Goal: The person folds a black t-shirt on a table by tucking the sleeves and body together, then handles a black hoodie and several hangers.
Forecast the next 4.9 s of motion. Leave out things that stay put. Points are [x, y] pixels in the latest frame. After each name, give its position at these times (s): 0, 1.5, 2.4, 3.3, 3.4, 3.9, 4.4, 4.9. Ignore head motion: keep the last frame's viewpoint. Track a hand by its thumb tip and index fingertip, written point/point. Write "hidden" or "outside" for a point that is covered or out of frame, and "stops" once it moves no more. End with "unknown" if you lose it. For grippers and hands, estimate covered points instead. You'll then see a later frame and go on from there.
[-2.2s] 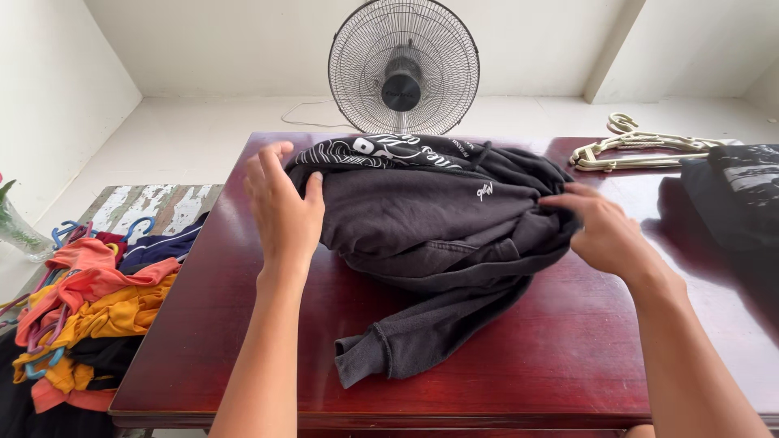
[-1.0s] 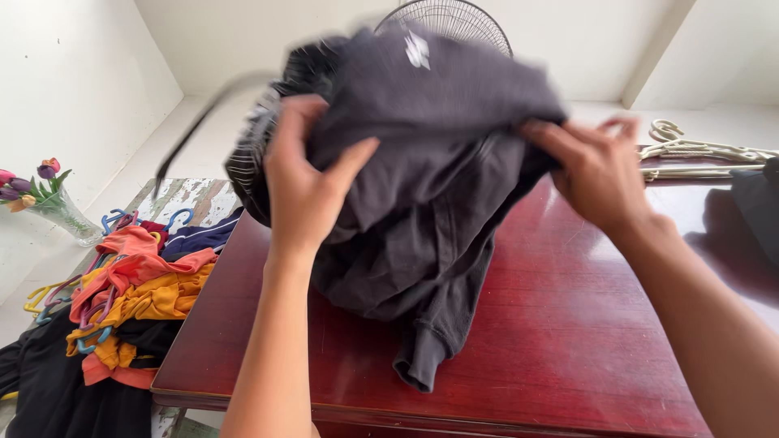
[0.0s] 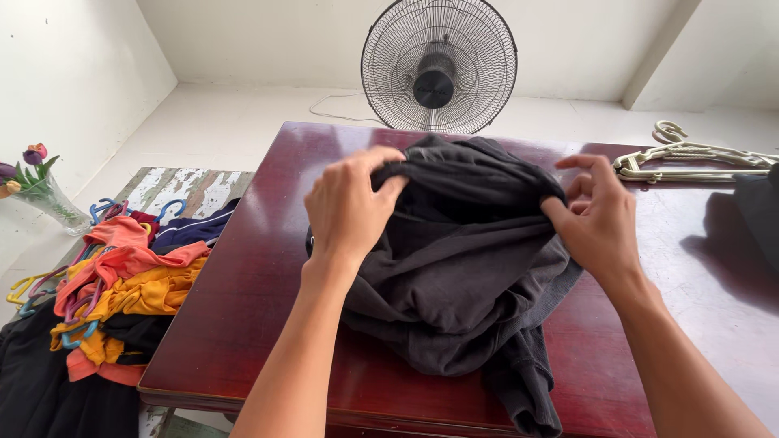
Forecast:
black hoodie with white print: [453, 258] [451, 246] [437, 248] [455, 261] [457, 261] [424, 252] [430, 247] [420, 237]
left hand: [407, 180]/[398, 161] [439, 206]/[376, 107] [319, 129]/[307, 112] [430, 173]/[376, 142] [377, 156]/[368, 158] [305, 147]/[270, 113] [369, 136]/[360, 139] [347, 174]/[326, 138]
right hand: [548, 205]/[556, 168] [472, 97]/[463, 110] [447, 241]/[445, 224] [428, 162]/[412, 138] [432, 172]/[420, 146] [464, 252]/[471, 238] [461, 143]/[481, 127] [550, 127]/[544, 120]

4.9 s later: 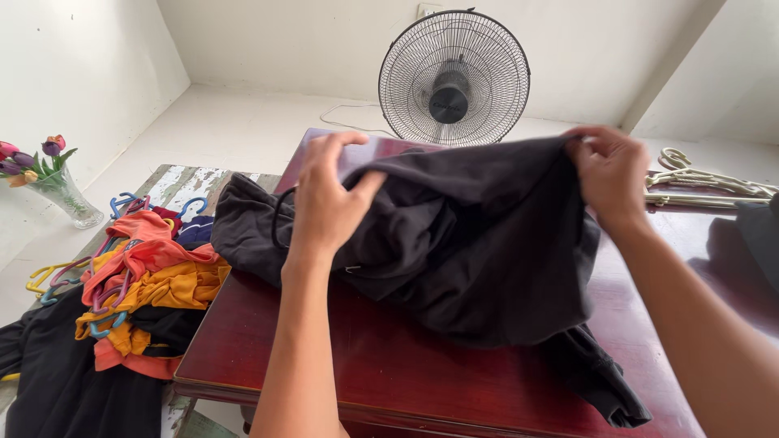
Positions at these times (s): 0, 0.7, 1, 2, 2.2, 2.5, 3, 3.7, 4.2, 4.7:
black hoodie with white print: [444, 243] [449, 242] [450, 254] [455, 257] [450, 257] [457, 258] [443, 261] [443, 261] [457, 257] [454, 260]
left hand: [381, 178]/[363, 141] [353, 173]/[363, 182] [340, 229]/[339, 195] [435, 276]/[439, 209] [473, 205]/[440, 184] [466, 193]/[455, 177] [454, 164]/[425, 171] [458, 213]/[439, 182] [458, 239]/[477, 156] [474, 193]/[433, 138]
right hand: [575, 143]/[570, 136] [462, 211]/[466, 197] [477, 267]/[485, 271] [484, 253]/[466, 210] [503, 215]/[496, 172] [518, 202]/[505, 199] [479, 248]/[467, 229] [475, 233]/[493, 217] [556, 162]/[546, 174] [503, 231]/[504, 212]

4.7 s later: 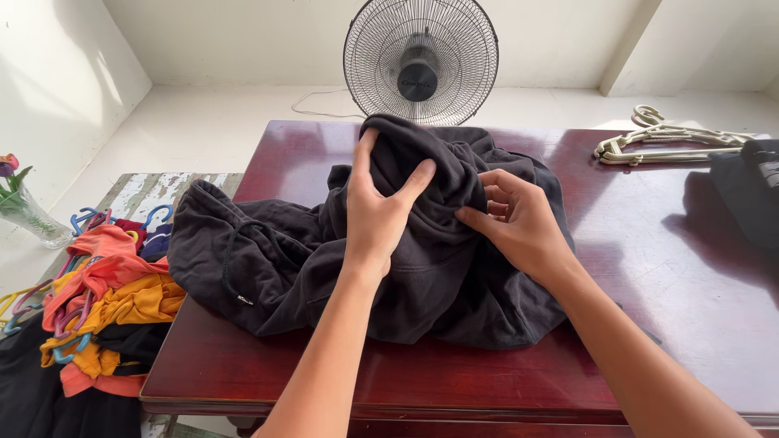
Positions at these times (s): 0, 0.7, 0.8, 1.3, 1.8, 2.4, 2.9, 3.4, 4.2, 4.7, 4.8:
left hand: [426, 173]/[380, 119] [409, 193]/[373, 120] [408, 196]/[392, 121] [433, 220]/[466, 131] [437, 222]/[460, 124] [431, 224]/[448, 130] [481, 219]/[481, 177] [353, 124]/[340, 145] [450, 196]/[451, 183] [445, 175]/[424, 181] [446, 181]/[434, 174]
right hand: [461, 210]/[461, 189] [443, 301]/[437, 284] [448, 291]/[449, 285] [468, 254]/[464, 231] [459, 225]/[469, 215] [521, 173]/[511, 192] [508, 189]/[489, 202] [498, 221]/[491, 196] [517, 188]/[497, 197] [574, 154]/[564, 165] [576, 152]/[565, 166]

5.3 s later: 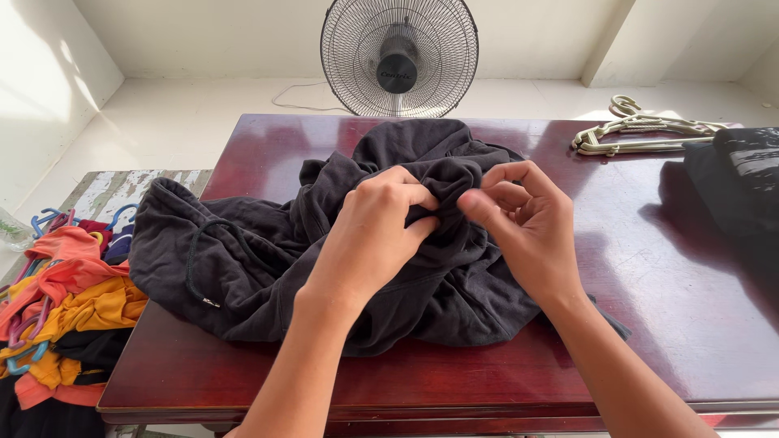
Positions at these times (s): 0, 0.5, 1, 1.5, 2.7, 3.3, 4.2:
left hand: [444, 222]/[442, 197] [393, 151]/[384, 153] [417, 210]/[432, 192] [433, 220]/[428, 210] [382, 171]/[409, 161] [383, 196]/[388, 144] [441, 198]/[433, 188]
right hand: [479, 190]/[486, 189] [501, 197]/[509, 186] [457, 217]/[460, 175] [490, 192]/[501, 180] [480, 199]/[497, 183] [462, 237]/[467, 218] [470, 216]/[475, 195]

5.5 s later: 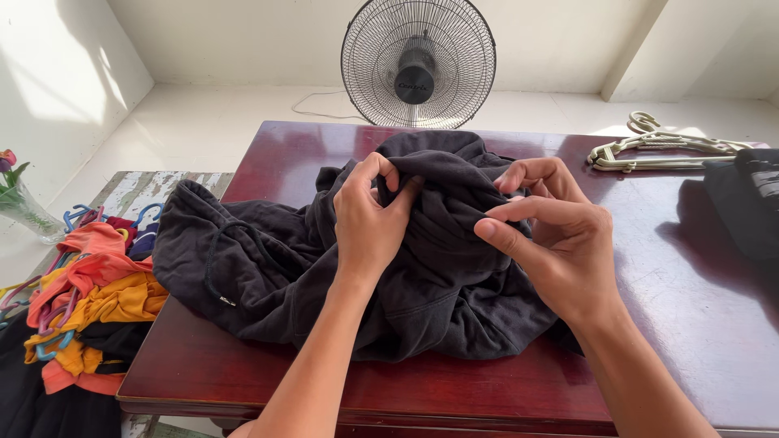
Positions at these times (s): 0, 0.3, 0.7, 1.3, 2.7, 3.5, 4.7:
left hand: [413, 182]/[386, 195] [457, 211]/[412, 187] [436, 220]/[423, 189] [434, 194]/[435, 173] [471, 211]/[456, 187] [422, 168]/[428, 196] [475, 208]/[459, 205]
right hand: [478, 232]/[482, 219] [476, 224]/[481, 214] [490, 206]/[486, 196] [541, 173]/[505, 176] [518, 208]/[511, 177] [502, 203]/[504, 192] [525, 198]/[515, 180]

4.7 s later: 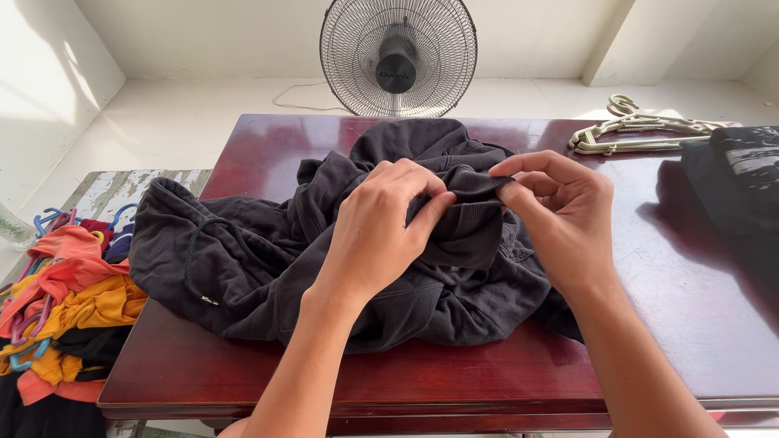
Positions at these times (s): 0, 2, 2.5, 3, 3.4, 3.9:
black hoodie with white print: [396, 246] [384, 119] [358, 165] [366, 148] [355, 195] [376, 171]
left hand: [456, 196]/[440, 194] [370, 253]/[337, 162] [273, 136]/[280, 124] [409, 214]/[334, 107] [315, 171]/[299, 147] [394, 228]/[350, 144]

